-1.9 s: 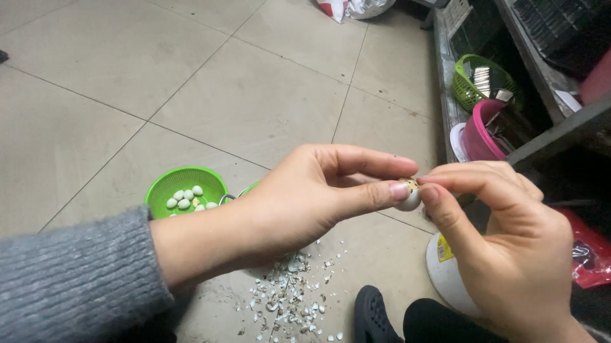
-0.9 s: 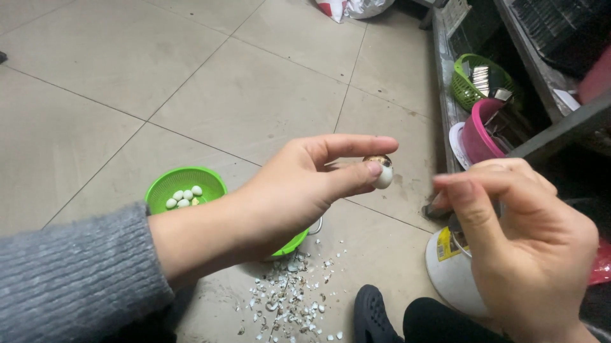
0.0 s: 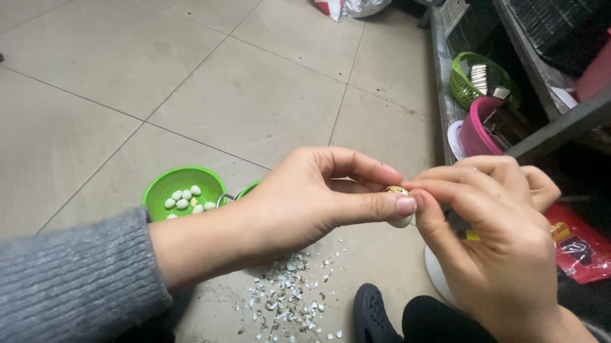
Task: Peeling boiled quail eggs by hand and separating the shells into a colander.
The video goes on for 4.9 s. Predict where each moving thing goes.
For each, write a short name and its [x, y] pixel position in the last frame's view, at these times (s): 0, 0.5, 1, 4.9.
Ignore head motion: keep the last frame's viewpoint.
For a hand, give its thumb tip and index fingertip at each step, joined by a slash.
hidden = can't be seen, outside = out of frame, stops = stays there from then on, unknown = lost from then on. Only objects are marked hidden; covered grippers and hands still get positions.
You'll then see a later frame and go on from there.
partly peeled white quail egg: [399, 206] [403, 198] [381, 176] hidden
left hand: [407, 206]/[396, 186] [402, 202]/[408, 177] [380, 166]/[391, 153] [261, 224]/[263, 225]
right hand: [412, 193]/[408, 197] [440, 179]/[424, 187] [501, 166]/[452, 213] unknown

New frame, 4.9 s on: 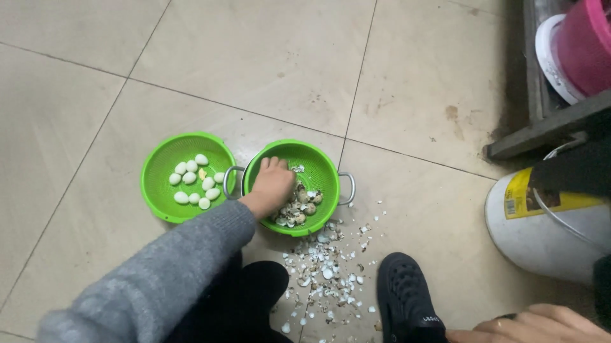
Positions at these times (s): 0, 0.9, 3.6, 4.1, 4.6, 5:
quail egg with dark blotches: hidden [502, 323] [391, 202] [396, 196] [399, 192] [371, 174]
left hand: [285, 193]/[287, 193] [542, 335]/[484, 305] unknown

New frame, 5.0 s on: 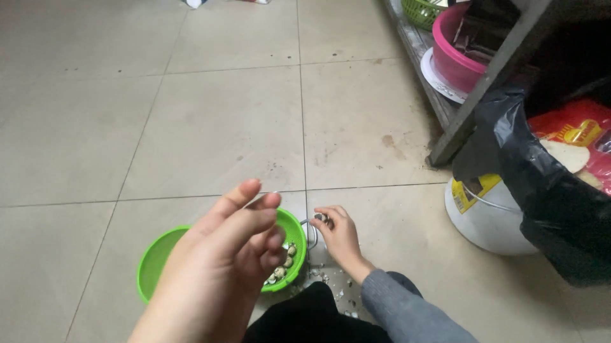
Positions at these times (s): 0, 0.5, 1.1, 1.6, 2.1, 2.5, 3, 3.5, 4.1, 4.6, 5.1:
quail egg with dark blotches: [325, 220] [322, 219] [535, 279] [413, 198] [317, 147] [304, 145] [297, 142] [362, 192] [246, 231] [281, 190] [274, 181]
pale beige quail egg: hidden hidden hidden [275, 229] [266, 159] [215, 178] [216, 203] [207, 228] [246, 225] [255, 213] [259, 224]
left hand: [272, 214]/[259, 185] [237, 240]/[240, 209] [274, 243]/[283, 237] [281, 235]/[280, 239] [241, 161]/[293, 148] [188, 184]/[235, 150] [200, 223]/[227, 160] [226, 251]/[222, 190] [267, 244]/[259, 186] [250, 223]/[280, 174] [242, 226]/[283, 181]
right hand: [311, 220]/[314, 211] [311, 220]/[313, 210] [513, 202]/[480, 172] [423, 192]/[401, 198] [317, 176]/[317, 117] [305, 168]/[293, 104] [298, 181]/[335, 39] unknown

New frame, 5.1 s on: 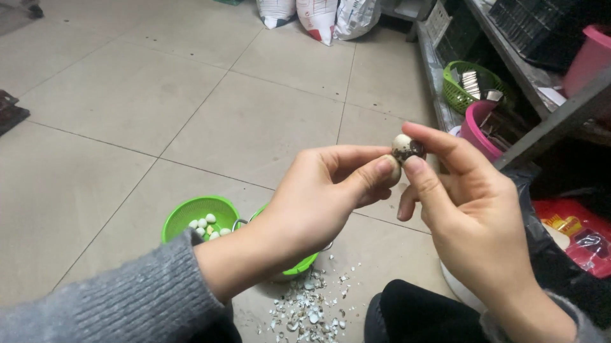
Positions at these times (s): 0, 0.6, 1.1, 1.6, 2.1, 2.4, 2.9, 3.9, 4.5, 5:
quail egg with dark blotches: [408, 150] [458, 147] [446, 161] [425, 171] [422, 194] [416, 211] [429, 208] [417, 216] [415, 219] [422, 226]
pale beige quail egg: [388, 171] [376, 161] [399, 171] hidden hidden hidden hidden hidden hidden hidden
left hand: [391, 165]/[405, 154] [377, 154]/[385, 145] [406, 171]/[417, 155] [280, 223]/[280, 236] [407, 179]/[422, 217] [414, 195]/[421, 210] [428, 204]/[444, 209] [415, 210]/[430, 216] [415, 222]/[421, 224] [422, 222]/[424, 239]
right hand: [409, 166]/[404, 127] [487, 136]/[485, 140] [467, 141]/[461, 153] [421, 189]/[416, 156] [417, 211]/[415, 176] [403, 257]/[424, 165] [407, 244]/[429, 168] [401, 243]/[414, 190] [399, 250]/[422, 172] [395, 248]/[411, 194]

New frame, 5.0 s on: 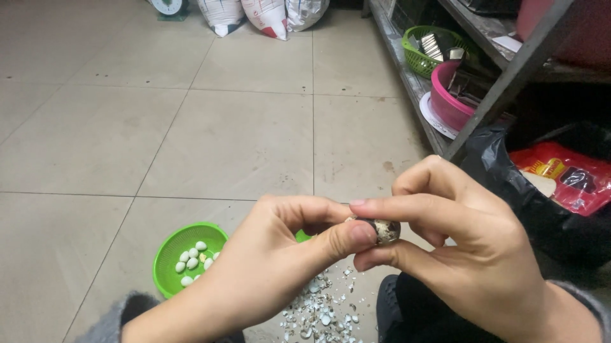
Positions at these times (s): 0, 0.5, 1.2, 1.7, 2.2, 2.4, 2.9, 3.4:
quail egg with dark blotches: [378, 231] [383, 229] [381, 232] [376, 233] [370, 221] [372, 226] [369, 230] [374, 232]
left hand: [372, 231]/[383, 244] [372, 226]/[384, 237] [381, 237]/[386, 242] [384, 248]/[391, 229] [381, 231]/[372, 243] [382, 241]/[386, 215] [382, 235]/[373, 247] [382, 236]/[371, 264]
right hand: [360, 256]/[360, 199] [360, 248]/[361, 201] [365, 243]/[359, 210] [368, 244]/[364, 215] [354, 264]/[379, 177] [374, 240]/[384, 207] [354, 268]/[376, 180] [356, 257]/[372, 162]

